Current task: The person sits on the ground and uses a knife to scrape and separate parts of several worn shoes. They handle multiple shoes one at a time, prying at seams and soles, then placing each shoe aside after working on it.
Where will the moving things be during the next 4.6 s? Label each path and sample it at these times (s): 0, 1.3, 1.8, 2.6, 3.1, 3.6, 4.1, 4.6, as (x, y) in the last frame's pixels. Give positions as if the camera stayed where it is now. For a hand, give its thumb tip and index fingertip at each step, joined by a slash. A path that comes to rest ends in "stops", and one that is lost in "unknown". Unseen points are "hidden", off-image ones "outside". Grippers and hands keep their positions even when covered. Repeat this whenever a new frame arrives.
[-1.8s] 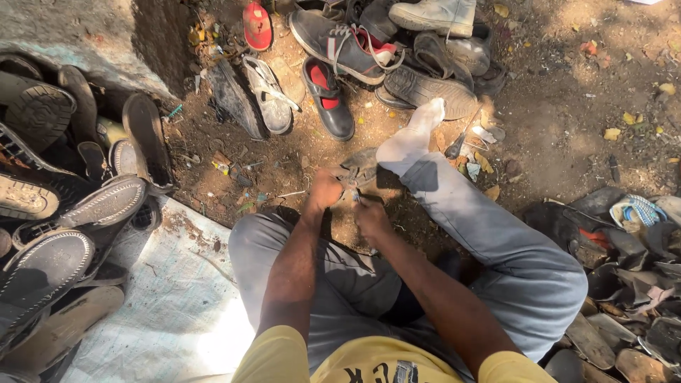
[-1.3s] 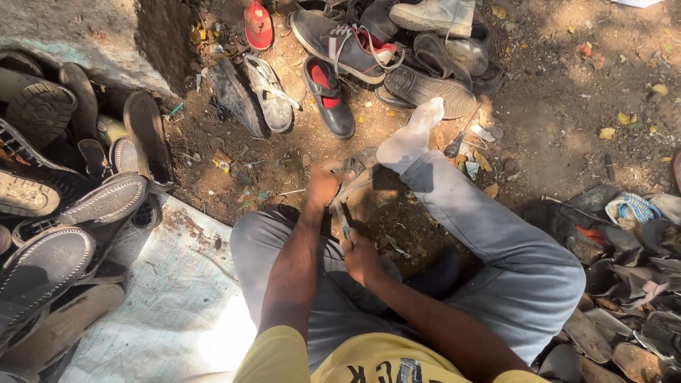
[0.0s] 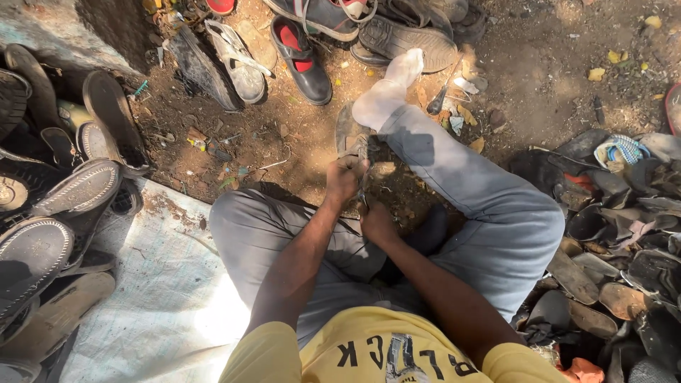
knife: (363, 199) (359, 209) (372, 221) (373, 175) (352, 199) (383, 187) (375, 171) (366, 181)
worn brown shoe upper: (351, 138) (360, 148) (366, 157) (323, 145) (326, 137) (326, 156) (328, 160) (327, 162)
worn brown shoe sole: (352, 138) (362, 148) (369, 157) (317, 145) (321, 139) (321, 163) stops
left hand: (367, 161)/(365, 170) (356, 149)/(366, 149) (367, 197)/(364, 199) (369, 162)/(367, 156) (365, 146)/(362, 140) (362, 135)/(356, 133) (359, 157)/(360, 154) (358, 153)/(357, 145)
right hand: (362, 212)/(365, 206) (353, 220)/(350, 221) (367, 231)/(363, 232) (380, 188)/(375, 176) (364, 214)/(363, 205) (387, 205)/(391, 195) (377, 187)/(380, 181) (367, 198)/(370, 186)

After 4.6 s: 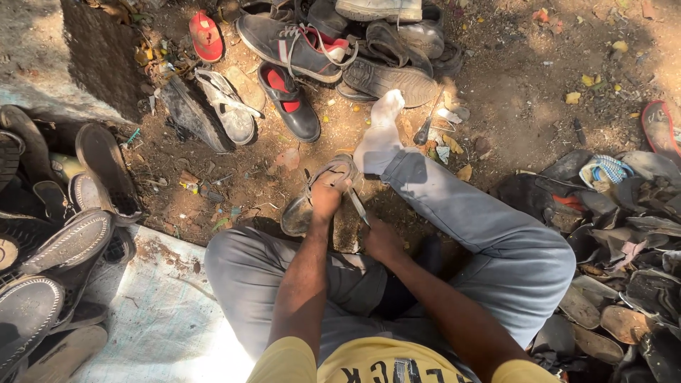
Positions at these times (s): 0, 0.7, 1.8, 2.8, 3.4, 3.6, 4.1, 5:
knife: (360, 207) (346, 221) (348, 229) (335, 252) (330, 201) hidden hidden (339, 250)
worn brown shoe upper: (320, 191) (315, 183) (326, 176) (327, 186) (310, 182) (314, 186) (319, 199) (299, 241)
worn brown shoe sole: (315, 197) (310, 192) (337, 184) (347, 194) stops
left hand: (349, 180)/(348, 172) (331, 170)/(329, 163) (339, 201)/(336, 204) (320, 190)/(325, 190) (317, 209)/(297, 201) (317, 210)/(300, 200) (312, 220)/(298, 217) (275, 247)/(268, 247)
right hand: (361, 224)/(364, 212) (351, 242)/(355, 225) (351, 241)/(346, 230) (330, 260)/(331, 257) (334, 212)/(333, 194) (344, 231)/(342, 205) (343, 238)/(339, 221) (360, 253)/(352, 237)

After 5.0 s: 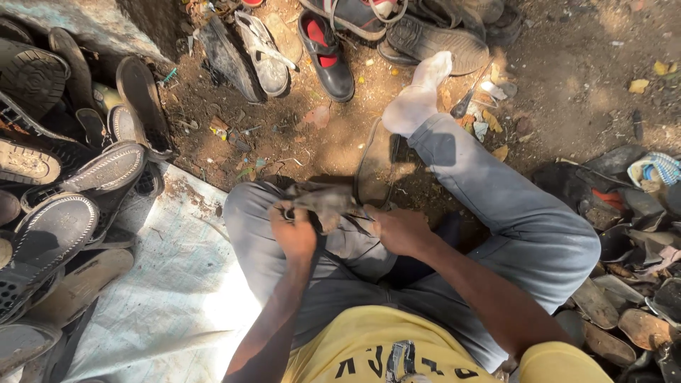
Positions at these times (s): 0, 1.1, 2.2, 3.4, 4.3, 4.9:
knife: (360, 217) (374, 192) (395, 179) (384, 173) stops
worn brown shoe upper: (321, 202) (355, 140) (549, 184) hidden hidden hidden
small tan sandal: (284, 36) (284, 36) (284, 36) (284, 36) (344, 155) (352, 152)
left hand: (297, 205)/(290, 204) (366, 164)/(357, 141) (557, 230)/(553, 198) (303, 65)/(295, 47) (328, 159)/(319, 151) (368, 154)/(358, 140)
right hand: (380, 223)/(374, 206) (384, 215)/(382, 192) (403, 201)/(403, 190) (388, 194)/(391, 180) (392, 192)/(396, 180) (391, 197)/(395, 189)

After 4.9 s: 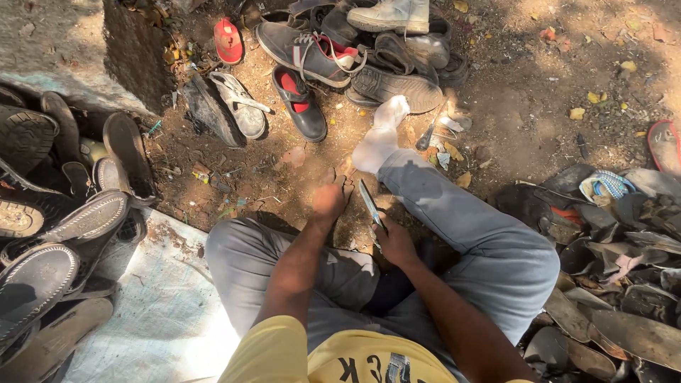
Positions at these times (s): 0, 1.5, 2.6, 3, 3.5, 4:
knife: (370, 203) (351, 206) (344, 176) (340, 178) (339, 195) (346, 217)
small tan sandal: (336, 186) (335, 178) (331, 180) (331, 179) (328, 181) (430, 203)
left hand: (351, 187)/(342, 174) (340, 171)/(334, 169) (328, 179)/(324, 181) (328, 181)/(322, 185) (317, 179)/(315, 178) (410, 207)/(402, 180)
right hand: (374, 225)/(379, 218) (349, 226)/(353, 215) (347, 199)/(351, 191) (346, 197)/(347, 193) (341, 214)/(344, 205) (360, 238)/(366, 232)

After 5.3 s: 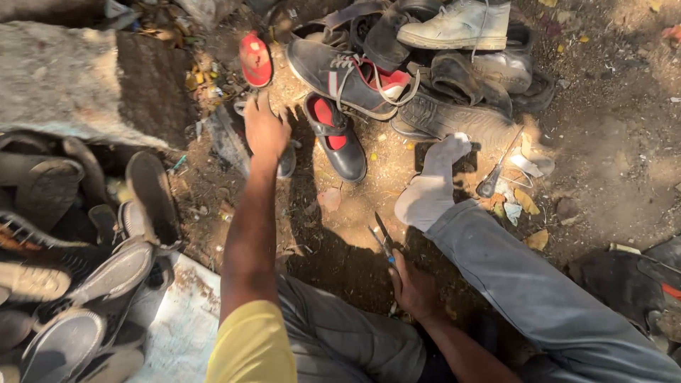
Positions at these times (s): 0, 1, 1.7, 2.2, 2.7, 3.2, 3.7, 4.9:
knife: (384, 240) (399, 215) (401, 254) (397, 264) (378, 251) (380, 251) (391, 281) (386, 259)
small red shoe: (255, 60) (373, 208) (374, 212) (375, 211) (378, 219) stops
left hand: (284, 115)/(263, 96) (382, 214)/(357, 205) (362, 231)/(360, 226) (366, 233)/(366, 229) (367, 254)/(369, 247) (370, 256)/(372, 249) (366, 245)/(366, 238) (368, 261)/(372, 251)
right hand: (392, 273)/(395, 252) (399, 244)/(405, 226) (400, 288)/(404, 295) (397, 290)/(402, 287) (386, 273)/(386, 253) (389, 275)/(391, 254) (401, 308)/(404, 285) (387, 273)/(392, 258)

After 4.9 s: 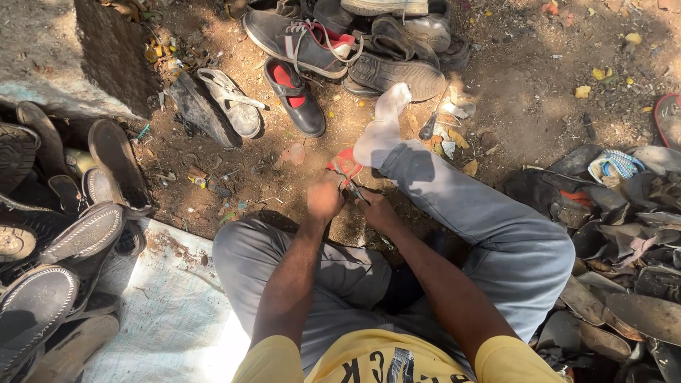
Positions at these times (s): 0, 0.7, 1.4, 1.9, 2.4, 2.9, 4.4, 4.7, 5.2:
knife: (354, 189) (368, 198) (372, 208) (381, 214) (380, 213) (381, 224) (389, 200) (381, 188) (371, 193)
small red shoe: (344, 167) (353, 171) (357, 168) (367, 173) (364, 167) (370, 173) (361, 175) (353, 174) (355, 169)
left hand: (339, 190)/(341, 181) (358, 188)/(360, 188) (367, 189)/(367, 193) (380, 186)/(380, 191) (380, 180)/(378, 185) (377, 177)/(378, 176) (372, 186)/(368, 187) (362, 173)/(362, 174) (361, 170)/(362, 172)
right hand: (356, 201)/(359, 189) (368, 210)/(373, 197) (370, 230)/(373, 211) (378, 226)/(381, 215) (380, 228)/(384, 210) (379, 237)/(385, 222) (390, 214)/(393, 201) (383, 200)/(385, 187) (370, 208)/(373, 196)

